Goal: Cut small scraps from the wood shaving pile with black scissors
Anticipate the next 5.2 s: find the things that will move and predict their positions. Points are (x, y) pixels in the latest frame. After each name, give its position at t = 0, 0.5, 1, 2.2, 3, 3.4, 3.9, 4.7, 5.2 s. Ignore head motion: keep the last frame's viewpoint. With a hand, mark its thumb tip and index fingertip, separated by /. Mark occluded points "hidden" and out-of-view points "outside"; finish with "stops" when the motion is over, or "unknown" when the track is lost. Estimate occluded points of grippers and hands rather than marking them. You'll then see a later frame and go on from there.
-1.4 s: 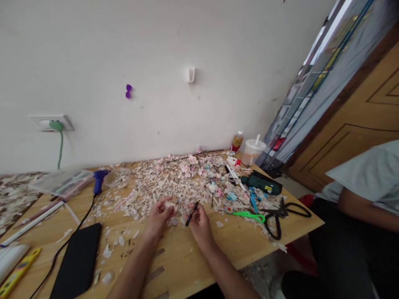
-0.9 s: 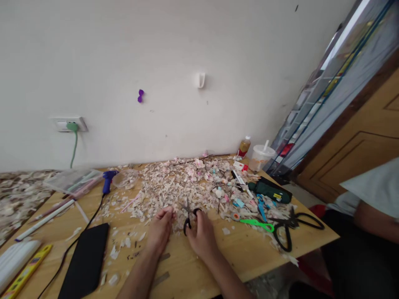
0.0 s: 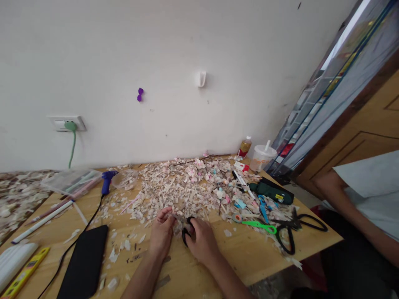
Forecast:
small black-handled scissors: (185, 224) (189, 221) (187, 225) (187, 223) (187, 221) (202, 216) (190, 220) (187, 224) (190, 221)
right hand: (189, 233)/(189, 230) (194, 228)/(191, 226) (190, 233)/(189, 225) (191, 232)/(190, 229) (191, 229)/(190, 227) (200, 220)/(199, 214) (191, 228)/(193, 216) (190, 231)/(190, 222) (194, 227)/(191, 222)

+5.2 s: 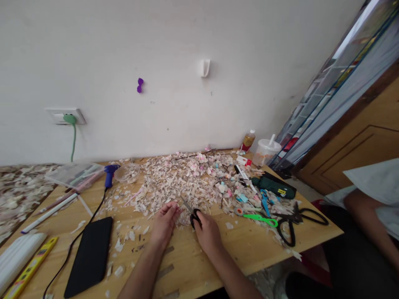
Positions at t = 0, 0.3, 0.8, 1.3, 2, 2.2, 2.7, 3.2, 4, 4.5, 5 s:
left hand: (176, 205)/(176, 204) (175, 205)/(174, 203) (171, 204)/(168, 206) (172, 204)/(171, 202) (176, 206)/(174, 202) (176, 206)/(174, 204) (177, 207)/(174, 201) (178, 207)/(176, 206) (176, 206)/(174, 204) (179, 207)/(178, 205) (175, 206)/(175, 205)

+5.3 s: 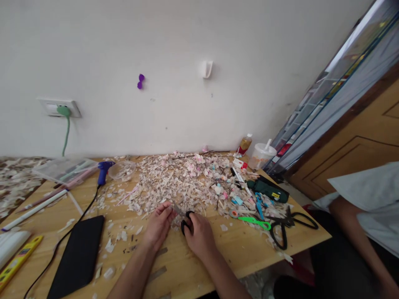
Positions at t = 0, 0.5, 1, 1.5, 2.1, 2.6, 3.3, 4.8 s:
small pale pink scrap: (173, 208) (173, 207) (173, 210) (172, 209) (172, 206) (172, 206) (170, 208) (153, 189)
left hand: (174, 207)/(172, 207) (174, 207)/(172, 207) (176, 208)/(176, 209) (173, 206)/(172, 205) (173, 207)/(171, 206) (173, 207)/(171, 203) (174, 208)/(170, 202) (154, 186)/(152, 181)

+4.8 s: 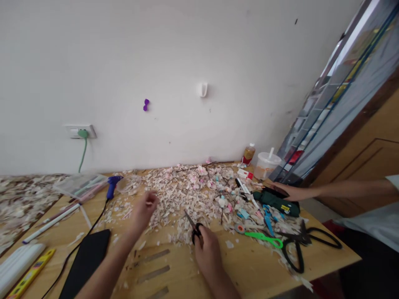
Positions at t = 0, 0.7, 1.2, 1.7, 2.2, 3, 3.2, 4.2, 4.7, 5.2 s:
small black-handled scissors: (194, 227) (192, 223) (191, 223) (195, 220) (194, 220) (198, 221) (190, 226) (189, 228) (187, 231) (190, 227)
small pale pink scrap: (156, 200) (129, 168) hidden hidden hidden hidden hidden hidden hidden hidden
small pale pink scrap: hidden hidden hidden hidden hidden (179, 193) (171, 210) (169, 216) (165, 216) (169, 217)
left hand: (157, 197)/(156, 192) (127, 169)/(130, 165) (167, 201)/(169, 198) (160, 187)/(164, 181) (182, 185)/(179, 181) (180, 192)/(177, 198) (176, 213)/(173, 213) (171, 216)/(172, 215) (168, 216)/(166, 217) (174, 219)/(171, 216)
right hand: (197, 234)/(194, 227) (197, 233)/(193, 229) (197, 232)/(193, 228) (197, 230)/(194, 226) (198, 229)/(194, 225) (200, 227)/(198, 220) (194, 235)/(193, 223) (193, 234)/(191, 230) (190, 240)/(190, 229) (194, 234)/(190, 231)

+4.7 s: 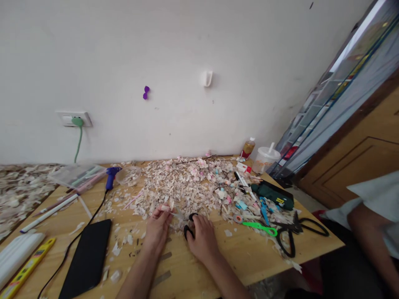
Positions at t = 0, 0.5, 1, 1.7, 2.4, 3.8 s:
small pale pink scrap: (166, 208) (171, 210) (174, 211) stops

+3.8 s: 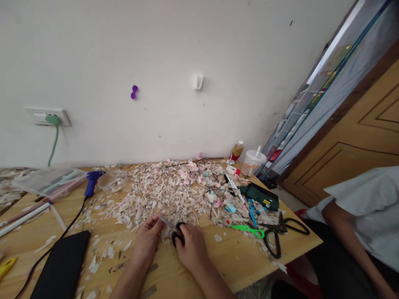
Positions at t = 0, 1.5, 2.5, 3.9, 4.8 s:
right hand: (180, 239)/(178, 234) (181, 238)/(179, 233) (182, 236)/(179, 230) (182, 236)/(181, 223) (183, 235)/(183, 228)

